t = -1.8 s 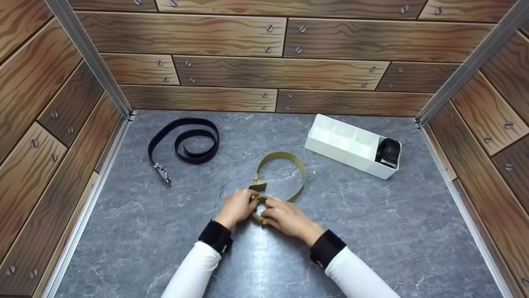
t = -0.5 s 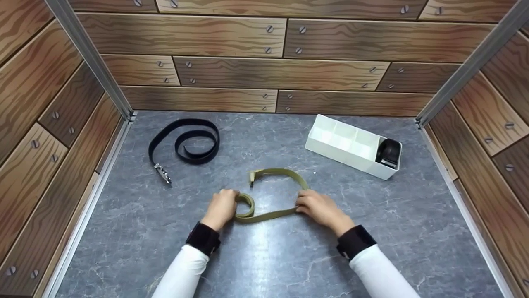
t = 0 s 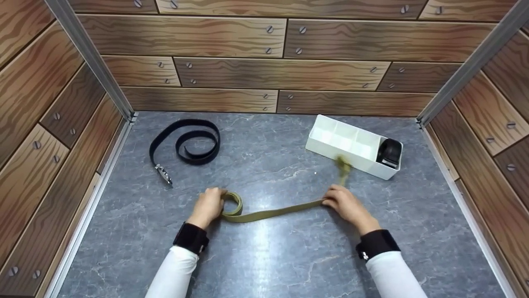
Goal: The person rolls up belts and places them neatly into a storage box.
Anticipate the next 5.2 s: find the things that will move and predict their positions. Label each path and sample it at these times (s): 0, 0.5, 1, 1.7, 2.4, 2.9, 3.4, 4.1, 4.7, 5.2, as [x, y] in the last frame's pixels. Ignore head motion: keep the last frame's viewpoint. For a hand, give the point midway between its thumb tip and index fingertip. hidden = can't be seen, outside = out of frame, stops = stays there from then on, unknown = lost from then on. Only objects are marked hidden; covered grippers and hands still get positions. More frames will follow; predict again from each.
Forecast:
olive canvas belt: [269, 214] [277, 216] [272, 228] [263, 217] [255, 219] [254, 216] [256, 212] stops
left hand: [235, 200] [239, 206] [241, 200] [256, 202] stops
right hand: [328, 204] [345, 199] [307, 215] [281, 216] [269, 215] [268, 215] [265, 215] [271, 221] stops

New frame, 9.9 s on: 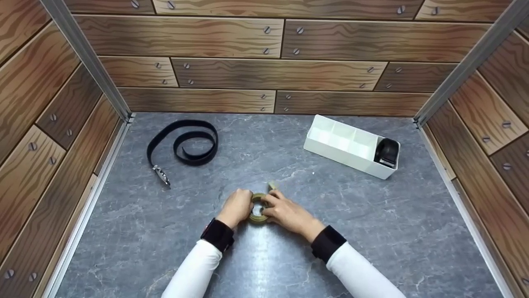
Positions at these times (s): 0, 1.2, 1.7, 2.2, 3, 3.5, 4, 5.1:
olive canvas belt: [259, 209] [270, 201] [268, 195] [268, 195] [280, 196] [320, 161] [357, 130] [362, 144]
left hand: [259, 206] [273, 203] [269, 198] [268, 193] [274, 193] [259, 205] [248, 210] [246, 210]
right hand: [271, 220] [283, 207] [282, 196] [279, 195] [288, 191] [327, 157] [366, 126] [364, 149]

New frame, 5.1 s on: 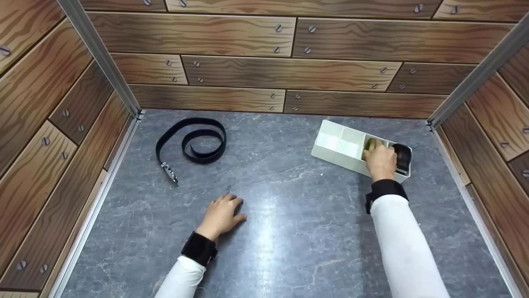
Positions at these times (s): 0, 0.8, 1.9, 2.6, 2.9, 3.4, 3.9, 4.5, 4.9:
black belt with silver buckle: [196, 143] [196, 143] [196, 143] [198, 147] [203, 152] [239, 162] [246, 167] [254, 171] [261, 181]
left hand: [253, 210] [252, 208] [222, 170] [228, 180] [236, 188] [265, 212] [258, 198] [263, 201] [262, 208]
right hand: [375, 152] [375, 148] [306, 202] [305, 203] [306, 202] [293, 203] [274, 220] [273, 225] [303, 212]

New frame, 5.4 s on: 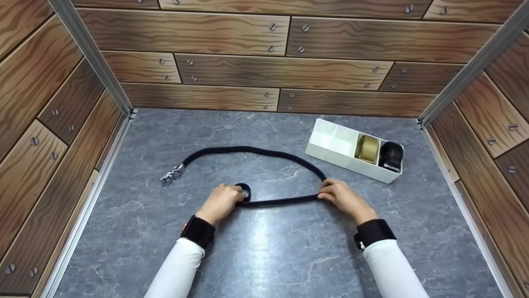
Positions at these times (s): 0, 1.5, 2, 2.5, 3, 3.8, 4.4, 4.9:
black belt with silver buckle: [274, 199] [273, 203] [265, 206] [257, 196] [257, 196] [260, 196] stops
left hand: [250, 203] [252, 210] [254, 212] [260, 215] [261, 213] [261, 206] [260, 209] [264, 204]
right hand: [323, 199] [323, 193] [286, 203] [269, 212] [268, 213] [272, 218] stops

